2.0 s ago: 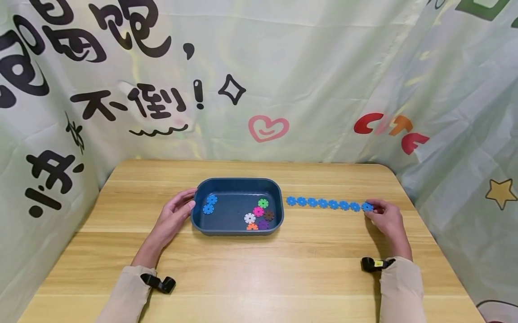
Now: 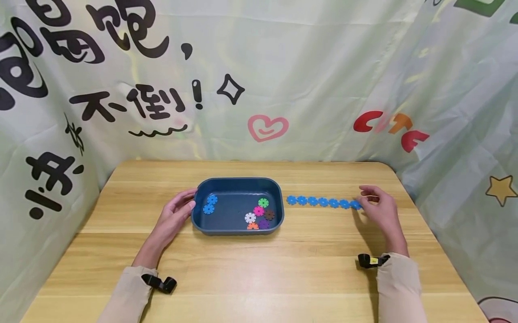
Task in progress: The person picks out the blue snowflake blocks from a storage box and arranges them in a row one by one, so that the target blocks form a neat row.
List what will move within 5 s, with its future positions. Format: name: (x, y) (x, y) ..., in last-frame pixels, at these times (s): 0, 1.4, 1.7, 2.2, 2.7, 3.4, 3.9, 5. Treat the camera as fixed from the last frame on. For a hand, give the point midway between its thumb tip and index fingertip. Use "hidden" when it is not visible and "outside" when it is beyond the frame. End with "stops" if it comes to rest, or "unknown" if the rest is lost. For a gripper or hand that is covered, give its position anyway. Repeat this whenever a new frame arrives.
right hand: (365, 193) (314, 191) (304, 193) (288, 198) (261, 200) (235, 201) (222, 202) (213, 214)

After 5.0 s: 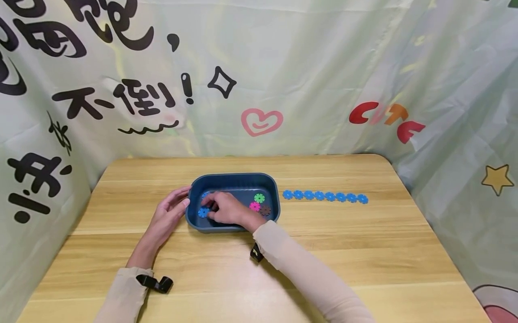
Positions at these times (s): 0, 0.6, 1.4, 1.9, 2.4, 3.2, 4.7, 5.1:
blue snowflake block: (203, 212) (204, 216) (205, 213) (207, 203) (210, 200) (220, 196) (245, 199) (257, 196)
right hand: (207, 211) (208, 216) (209, 213) (207, 202) (211, 199) (221, 198) (246, 201) (258, 199)

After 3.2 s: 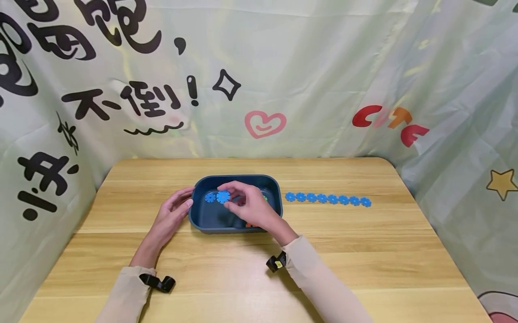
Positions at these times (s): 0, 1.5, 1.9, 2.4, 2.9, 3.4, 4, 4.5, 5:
blue snowflake block: (223, 196) (248, 200) (260, 197) (271, 195) (280, 192) (296, 186) (312, 181) (323, 180) (337, 180)
right hand: (225, 198) (249, 202) (261, 200) (273, 197) (283, 193) (298, 186) (314, 182) (327, 181) (340, 179)

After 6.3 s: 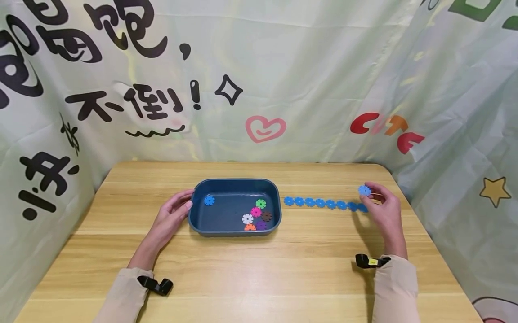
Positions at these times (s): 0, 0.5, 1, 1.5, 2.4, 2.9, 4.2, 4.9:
blue snowflake block: (365, 191) (373, 195) (376, 203) (375, 207) (374, 207) (374, 208) hidden (376, 208)
right hand: (370, 190) (378, 196) (380, 202) (379, 208) (380, 208) (379, 208) (354, 189) (329, 186)

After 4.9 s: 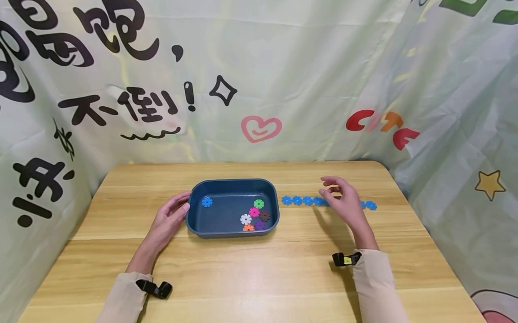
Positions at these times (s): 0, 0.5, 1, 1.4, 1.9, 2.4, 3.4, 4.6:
right hand: (326, 184) (311, 186) (298, 190) (288, 194) (272, 201) (252, 203) (221, 198) (210, 205)

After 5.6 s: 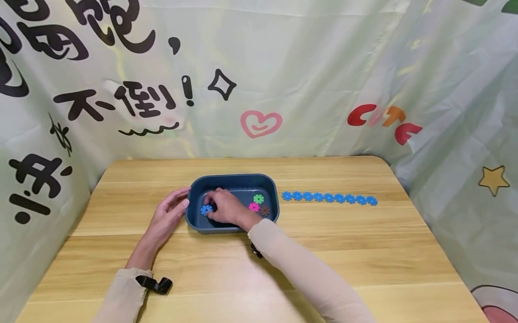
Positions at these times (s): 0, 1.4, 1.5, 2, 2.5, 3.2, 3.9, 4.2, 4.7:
blue snowflake block: (206, 210) (211, 198) (213, 197) (218, 196) (223, 197) (233, 200) (249, 200) (260, 201) (274, 199)
right hand: (210, 211) (214, 197) (214, 197) (219, 197) (225, 199) (236, 201) (251, 202) (261, 203) (276, 200)

